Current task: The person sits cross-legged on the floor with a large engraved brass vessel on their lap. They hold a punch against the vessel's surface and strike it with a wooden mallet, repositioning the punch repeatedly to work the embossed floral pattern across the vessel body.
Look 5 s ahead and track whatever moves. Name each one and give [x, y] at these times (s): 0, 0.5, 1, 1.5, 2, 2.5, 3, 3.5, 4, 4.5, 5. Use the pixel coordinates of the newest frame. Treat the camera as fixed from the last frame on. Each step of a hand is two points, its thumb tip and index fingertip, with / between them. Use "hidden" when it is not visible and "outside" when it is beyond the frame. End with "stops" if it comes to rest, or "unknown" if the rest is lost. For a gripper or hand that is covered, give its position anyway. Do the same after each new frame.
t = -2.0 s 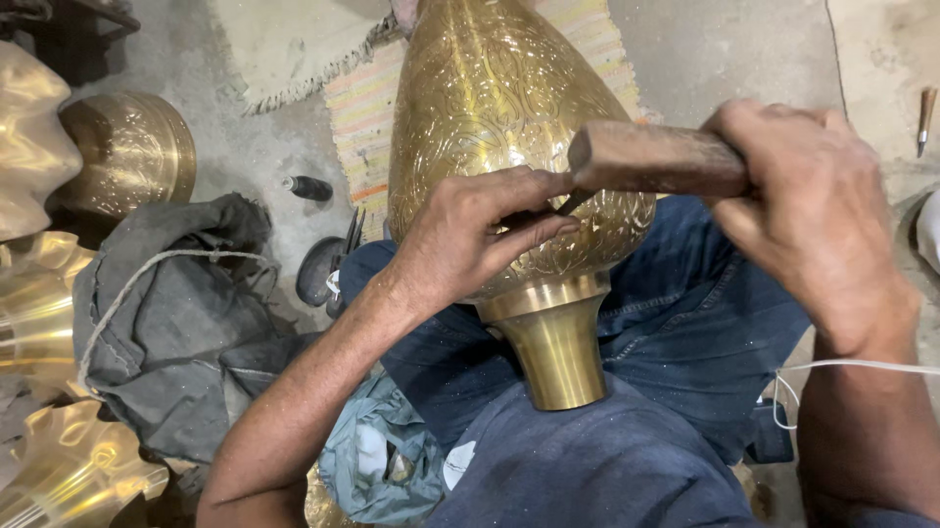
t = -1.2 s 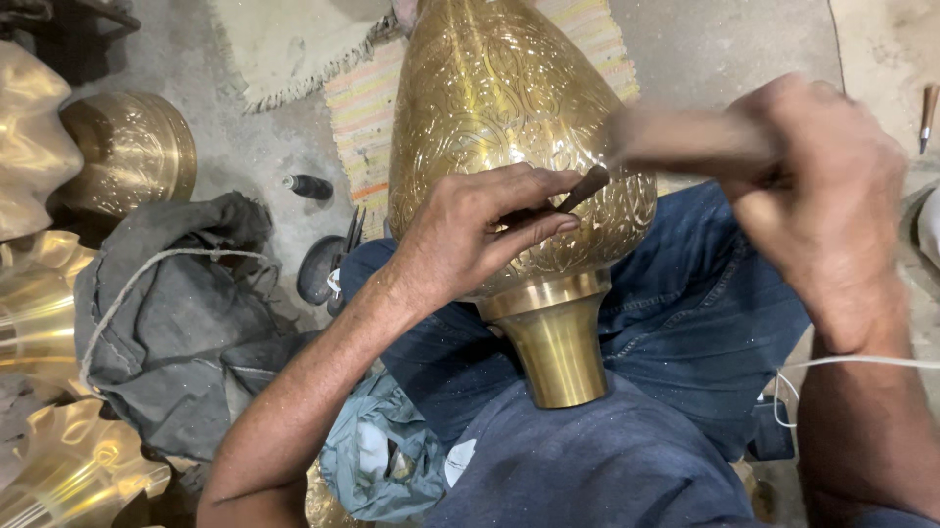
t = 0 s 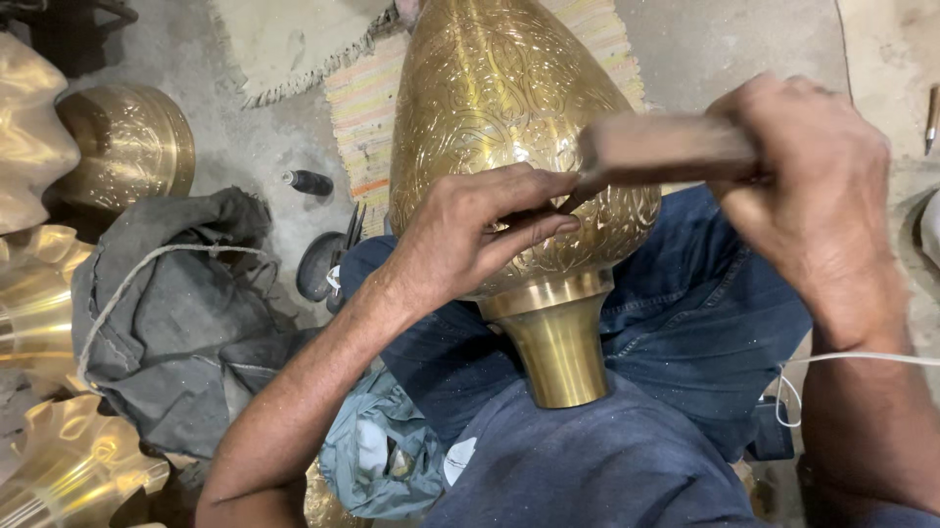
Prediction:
wooden mallet stick: [687, 150] [687, 149] [692, 134] [731, 110] [701, 149] [726, 137] [784, 130] [671, 188] [650, 166] [682, 145] [841, 121]
dark metal punch: [579, 197] [578, 195] [581, 192] [582, 194] [583, 192] [587, 198] [591, 202] [568, 221] [531, 164] [582, 180] [595, 188]
left hand: [560, 233]/[568, 194] [561, 235]/[566, 196] [560, 232]/[563, 198] [562, 233]/[572, 191] [562, 231]/[570, 191] [563, 237]/[581, 187] [562, 241]/[582, 198] [556, 238]/[578, 210] [544, 203]/[524, 160] [570, 221]/[581, 183] [568, 225]/[581, 187]
right hand: [703, 156]/[732, 134] [724, 156]/[734, 124] [708, 155]/[730, 113] [682, 150]/[708, 130] [716, 153]/[723, 129] [712, 171]/[724, 149] [702, 170]/[734, 160] [712, 192]/[725, 172] [683, 188]/[693, 161] [692, 170]/[709, 121] [731, 147]/[740, 163]

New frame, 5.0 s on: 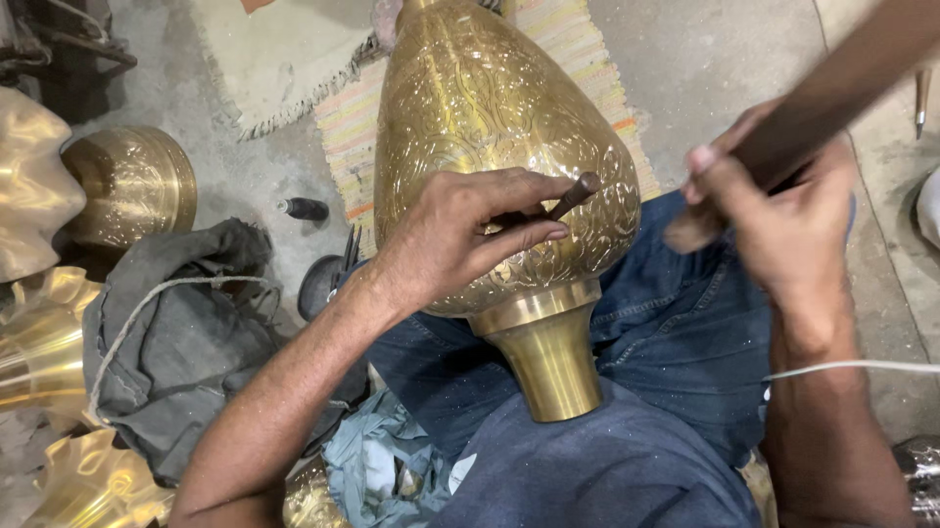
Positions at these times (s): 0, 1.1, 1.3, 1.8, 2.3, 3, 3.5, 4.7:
wooden mallet stick: [808, 117] [690, 160] [674, 164] [677, 161] [675, 162] [673, 162] [677, 163] [672, 156]
dark metal punch: [573, 198] [577, 193] [574, 197] [573, 196] [572, 197] [573, 194] [574, 194] [303, 139]
left hand: [549, 236]/[560, 198] [554, 238]/[562, 192] [553, 237]/[561, 194] [551, 235]/[563, 189] [553, 236]/[562, 192] [556, 231]/[567, 186] [556, 229]/[568, 183] [349, 156]/[328, 123]
right hand: [703, 150]/[713, 164] [698, 193]/[720, 163] [693, 175]/[707, 156] [702, 163]/[717, 153] [705, 170]/[709, 152] [700, 190]/[708, 169] [697, 171]/[712, 154] [707, 183]/[707, 144]

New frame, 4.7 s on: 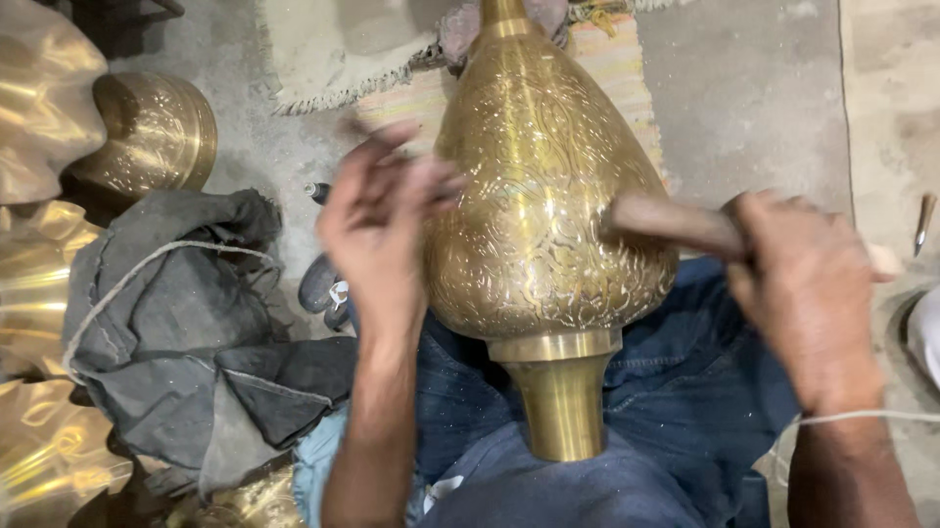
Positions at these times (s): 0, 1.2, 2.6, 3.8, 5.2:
wooden mallet stick: [705, 230] [723, 198] [639, 44] [658, 64] outside
dark metal punch: [379, 144] [462, 224] [544, 165] [549, 176] [559, 171]
left hand: [421, 170]/[404, 133] [482, 231]/[465, 205] [556, 203]/[541, 168] [559, 211]/[544, 178] [561, 214]/[552, 174]
right hand: [732, 262]/[742, 228] [657, 239]/[669, 179] [685, 63]/[685, 12] [691, 79]/[688, 29] [668, 81]/[686, 69]

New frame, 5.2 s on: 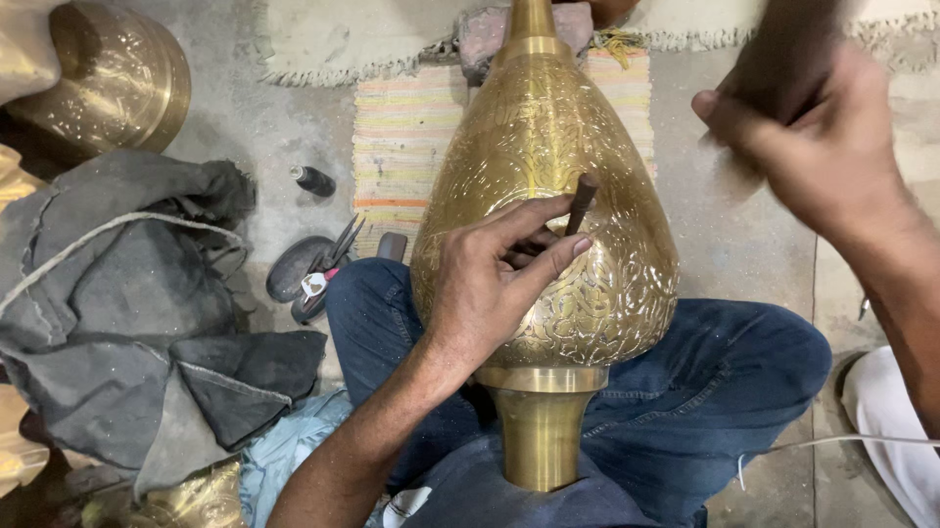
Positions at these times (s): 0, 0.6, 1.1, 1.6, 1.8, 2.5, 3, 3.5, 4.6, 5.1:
wooden mallet stick: [781, 66] [766, 98] [771, 91] [668, 155] [735, 137] [685, 156] [778, 120] [719, 129] [711, 144] [683, 185]
left hand: [576, 250]/[570, 208] [581, 247]/[574, 207] [581, 248]/[573, 211] [583, 249]/[577, 217] [583, 249]/[575, 207] [580, 252]/[577, 218] [572, 256]/[572, 222] [583, 250]/[581, 211] [576, 253]/[575, 221] [583, 255]/[582, 223]
right hand: [693, 134]/[711, 125] [693, 140]/[709, 131] [710, 129]/[737, 128] [707, 174]/[716, 136] [695, 183]/[709, 168] [715, 180]/[722, 132] [725, 163]/[722, 169] [750, 153]/[768, 112] [738, 164]/[748, 128] [726, 220]/[726, 178]

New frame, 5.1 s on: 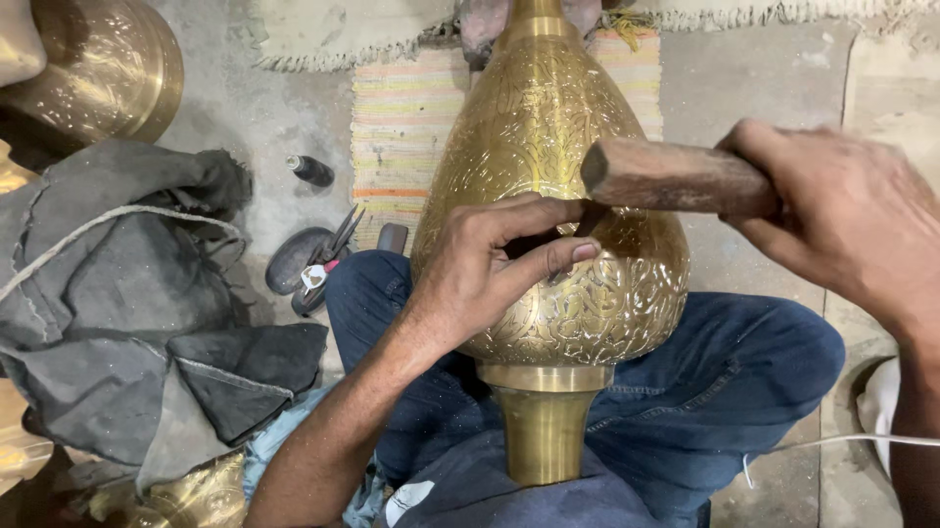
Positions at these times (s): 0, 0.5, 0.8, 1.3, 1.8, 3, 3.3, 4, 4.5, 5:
wooden mallet stick: [693, 179] [689, 190] [695, 189] [693, 186] [697, 204] [789, 192] [701, 207] [685, 211] [697, 276] [681, 291]
dark metal punch: [590, 219] [587, 229] [586, 233] [590, 235] [591, 236] [601, 236] [597, 231] [560, 207] [397, 229] [389, 211]
left hand: [588, 255]/[588, 221] [582, 261]/[585, 233] [575, 260]/[581, 243] [573, 263]/[579, 238] [573, 268]/[587, 227] [570, 267]/[590, 228] [562, 261]/[579, 225] [550, 239]/[560, 216] [413, 210]/[411, 218] [401, 212]/[391, 203]
right hand: [738, 217]/[739, 173] [735, 232]/[743, 184] [733, 210]/[742, 170] [740, 213]/[738, 171] [735, 234]/[731, 187] [748, 215]/[757, 206] [746, 247]/[742, 204] [722, 239]/[736, 205] [666, 243]/[659, 263] [672, 252]/[645, 262]

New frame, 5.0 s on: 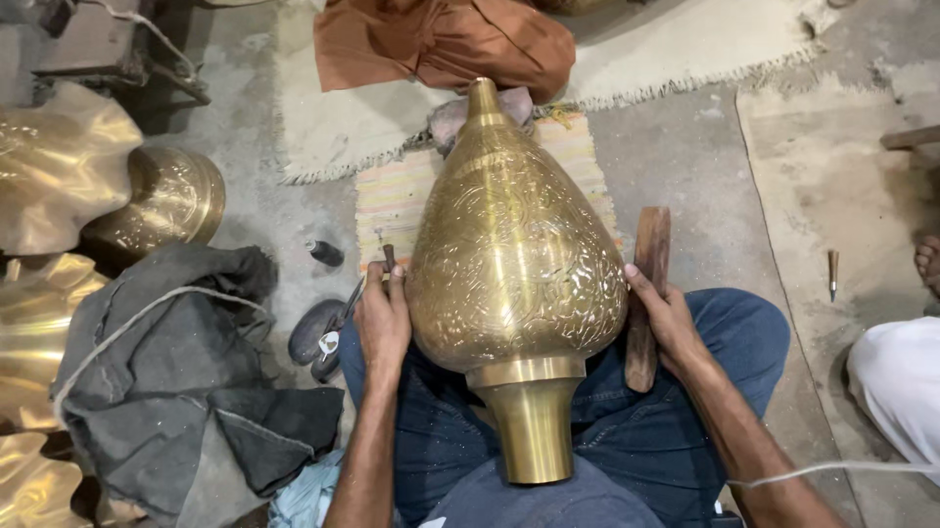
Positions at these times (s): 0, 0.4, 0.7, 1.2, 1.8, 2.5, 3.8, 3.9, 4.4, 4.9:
wooden mallet stick: [646, 298] [648, 233] [611, 242] [631, 202] [642, 218] [637, 219] [678, 199] [649, 213] [645, 214] [648, 221]
dark metal punch: [388, 265] [458, 227] [553, 217] [565, 226] stops
left hand: [397, 263]/[390, 260] [482, 236]/[476, 226] [554, 252]/[554, 223] [559, 257]/[564, 228] [567, 257]/[568, 224] [564, 259]/[565, 226] stops
right hand: [625, 262]/[614, 282] [634, 261]/[661, 235] [621, 267]/[627, 233] [629, 234]/[636, 197] [655, 242]/[663, 216] [649, 243]/[654, 221] [658, 233]/[664, 214] [658, 236]/[664, 212] [660, 234]/[667, 214] [665, 246]/[665, 222]

